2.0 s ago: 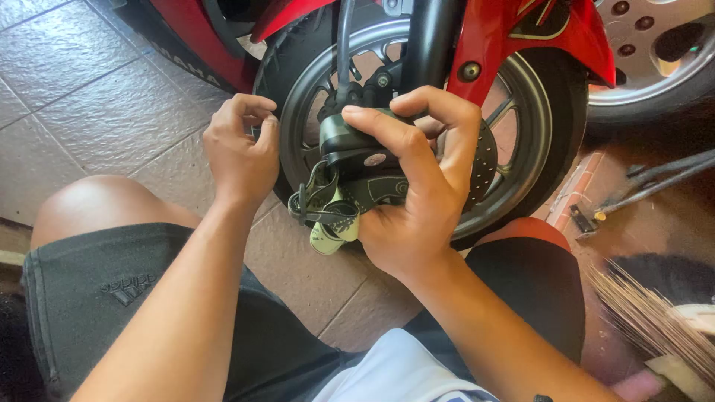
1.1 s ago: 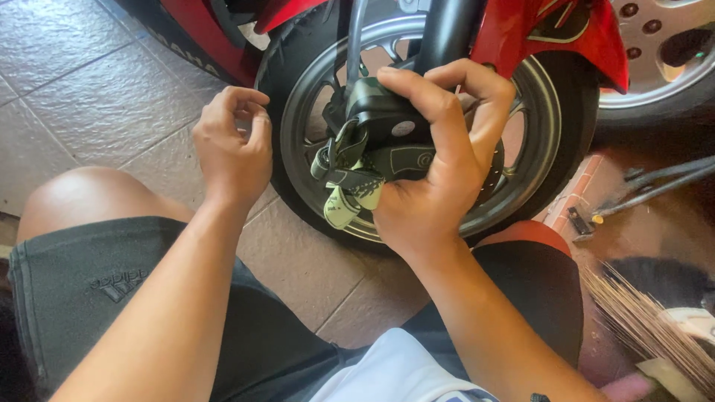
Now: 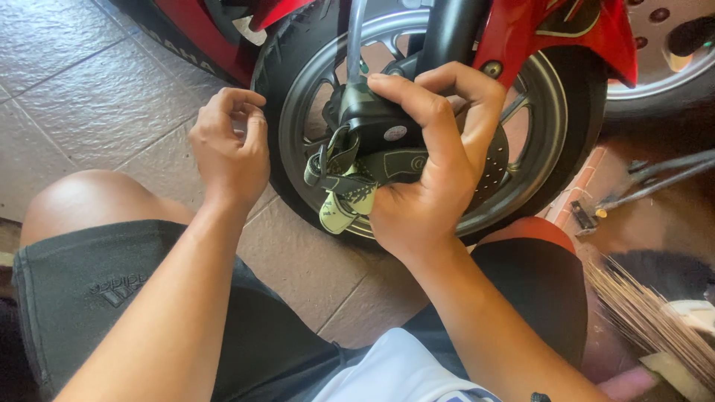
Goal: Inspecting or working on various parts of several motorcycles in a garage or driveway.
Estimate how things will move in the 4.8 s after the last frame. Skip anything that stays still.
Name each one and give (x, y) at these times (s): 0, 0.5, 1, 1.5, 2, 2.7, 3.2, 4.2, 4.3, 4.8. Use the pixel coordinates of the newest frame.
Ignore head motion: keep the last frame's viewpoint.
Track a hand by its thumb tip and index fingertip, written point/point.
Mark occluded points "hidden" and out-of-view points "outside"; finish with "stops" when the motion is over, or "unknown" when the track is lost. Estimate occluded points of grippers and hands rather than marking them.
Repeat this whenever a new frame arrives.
left hand: (254, 109)/(258, 102) (253, 111)/(259, 104) outside unknown
right hand: (336, 143)/(376, 95) (329, 156)/(372, 103) unknown

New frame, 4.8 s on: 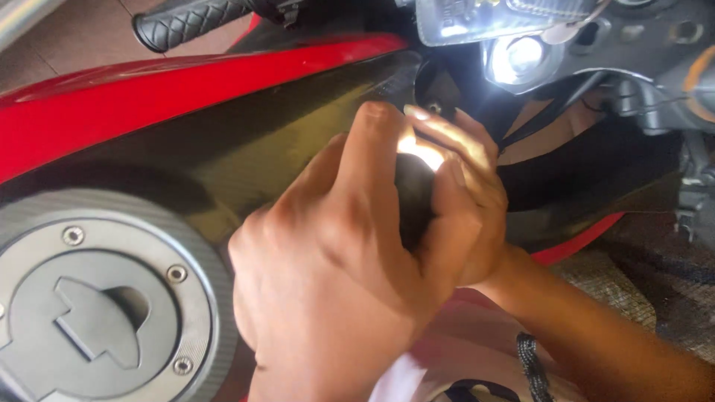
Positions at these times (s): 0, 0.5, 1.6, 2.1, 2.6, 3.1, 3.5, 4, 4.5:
black headlamp with green strap: (413, 203) (418, 192) (402, 243) (406, 213) (417, 193) (410, 189) (409, 214) (325, 390) (304, 391)
ignition key with leather fob: (503, 16) (503, 16) (503, 16) (503, 16) (503, 16) (503, 16) (503, 16) (510, 1) outside
left hand: (454, 164)/(400, 132) (457, 154)/(405, 124) (463, 197)/(404, 178) (443, 169)/(395, 166) (456, 163)/(413, 152) (448, 160)/(409, 144) (452, 175)/(401, 154) (347, 370)/(308, 315) (316, 389)/(291, 321)
right hand: (418, 199)/(404, 145) (441, 182)/(403, 154) (405, 270)/(427, 158) (408, 257)/(418, 157) (430, 214)/(423, 164) (411, 240)/(410, 147) (423, 249)/(440, 158) (610, 27)/outside outside

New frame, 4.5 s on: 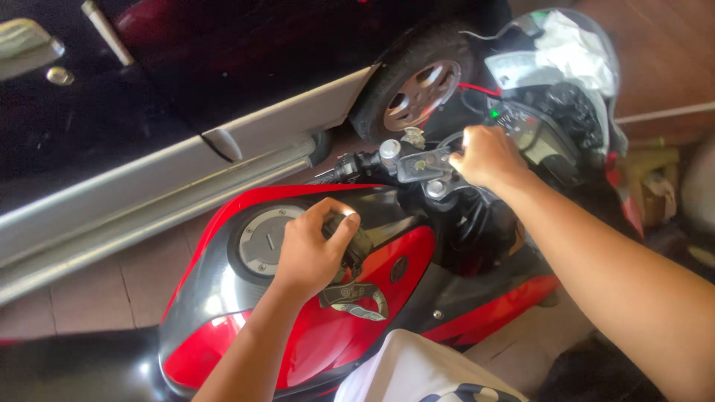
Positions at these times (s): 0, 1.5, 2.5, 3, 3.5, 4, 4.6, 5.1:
black headlamp with green strap: (349, 248) (357, 253) (357, 265) (355, 264) (355, 262) (356, 263) (358, 257) (365, 256)
left hand: (356, 218)/(348, 220) (367, 223)/(353, 220) (368, 235)/(353, 232) (368, 234)/(353, 231) (368, 233)/(351, 229) (368, 233)/(353, 230) (377, 233)/(357, 223) (380, 237)/(362, 228)
right hand: (449, 158)/(466, 147) (373, 283)/(371, 234) (368, 282)/(370, 234) unknown

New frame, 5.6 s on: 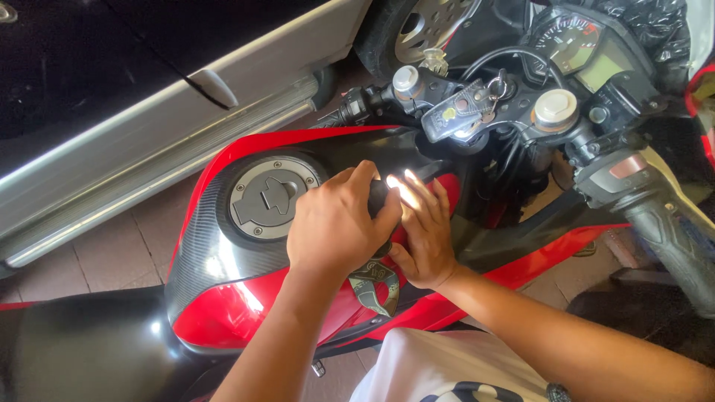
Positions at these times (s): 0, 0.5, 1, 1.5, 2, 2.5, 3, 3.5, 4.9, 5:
black headlamp with green strap: (379, 212) (380, 217) (423, 239) (502, 219) (605, 255) outside outside outside outside outside
motorcycle handlebar with black grips: (494, 107) (494, 107) (494, 107) (494, 107) (494, 107) (494, 107) (516, 110) (512, 105) (496, 113) (485, 115)
left hand: (396, 189)/(373, 185) (403, 195)/(381, 177) (398, 197)/(401, 187) (417, 190)/(405, 191) (417, 210)/(399, 206) (539, 185)/(529, 182) outside/(707, 190) (692, 232)/(672, 238) (582, 310)/(552, 298) (571, 314)/(520, 285)
right hand: (386, 245)/(393, 193) (392, 244)/(402, 190) (435, 249)/(439, 212) (499, 217)/(535, 187) (587, 231)/(657, 223) outside outside outside outside outside

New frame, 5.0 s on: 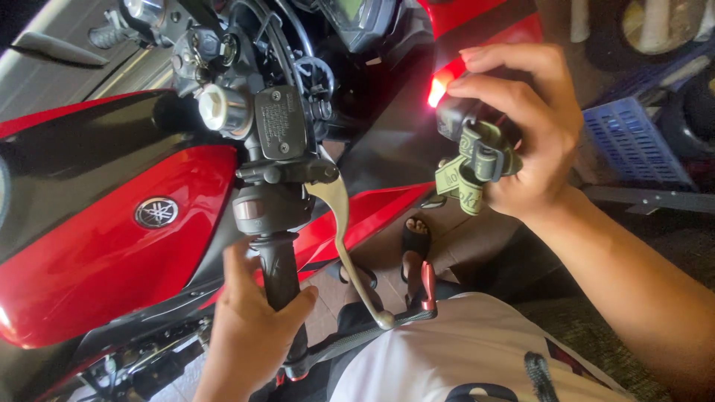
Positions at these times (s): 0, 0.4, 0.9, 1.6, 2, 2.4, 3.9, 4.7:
black headlamp with green strap: (475, 140) (467, 135) (487, 99) (483, 80) (482, 98) (474, 148) (390, 143) (405, 150)
motorcycle handlebar with black grips: (201, 69) (195, 64) (208, 75) (238, 62) (227, 67) (227, 67) (227, 107) (200, 56)
left hand: (310, 292)/(277, 262) (354, 192)/(237, 110) (355, 202)/(254, 129) (335, 189)/(252, 150) (323, 209)/(243, 165) (330, 207)/(242, 159) (323, 205)/(237, 162) (334, 210)/(248, 163)
right hand: (450, 111)/(456, 84) (442, 115)/(444, 86) (454, 105)/(438, 63) (453, 99)/(449, 42) (455, 132)/(437, 81) (448, 172)/(436, 128) (374, 170)/(348, 129) (393, 168)/(363, 127)

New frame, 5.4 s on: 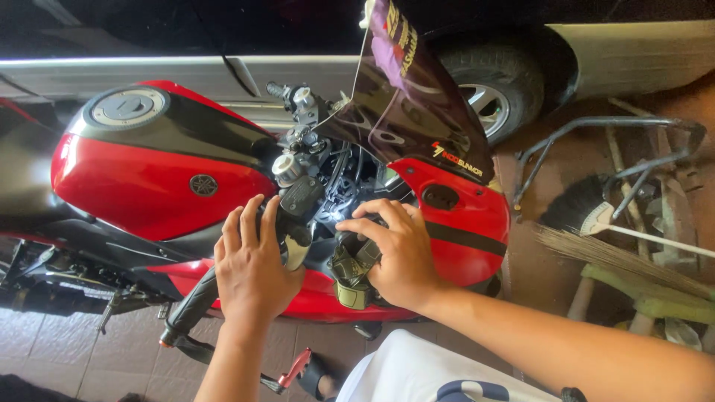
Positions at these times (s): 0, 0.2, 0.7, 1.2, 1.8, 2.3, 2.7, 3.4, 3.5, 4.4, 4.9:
black headlamp with green strap: (354, 259) (356, 261) (354, 264) (355, 264) (354, 263) (354, 264) (354, 262) (354, 263) (354, 262) (307, 266) (169, 242)
motorcycle handlebar with black grips: (299, 143) (300, 142) (299, 143) (298, 142) (296, 143) (296, 143) (296, 143) (296, 144) (296, 144) (297, 139) (274, 132)
left hand: (294, 265)/(273, 199) (294, 266)/(274, 200) (293, 267)/(272, 203) (293, 268)/(270, 202) (295, 268)/(272, 203) (296, 268)/(273, 202) (296, 266)/(272, 202) (296, 265)/(271, 201) (296, 265)/(272, 201) (307, 263)/(272, 197) (257, 229)/(254, 217)
right hand: (358, 255)/(341, 230) (359, 255)/(342, 231) (362, 258)/(342, 234) (359, 257)/(343, 234) (360, 257)/(344, 233) (365, 257)/(346, 234) (364, 255)/(346, 233) (364, 255)/(345, 232) (362, 255)/(345, 232) (299, 279)/(275, 223) (168, 239)/(155, 201)

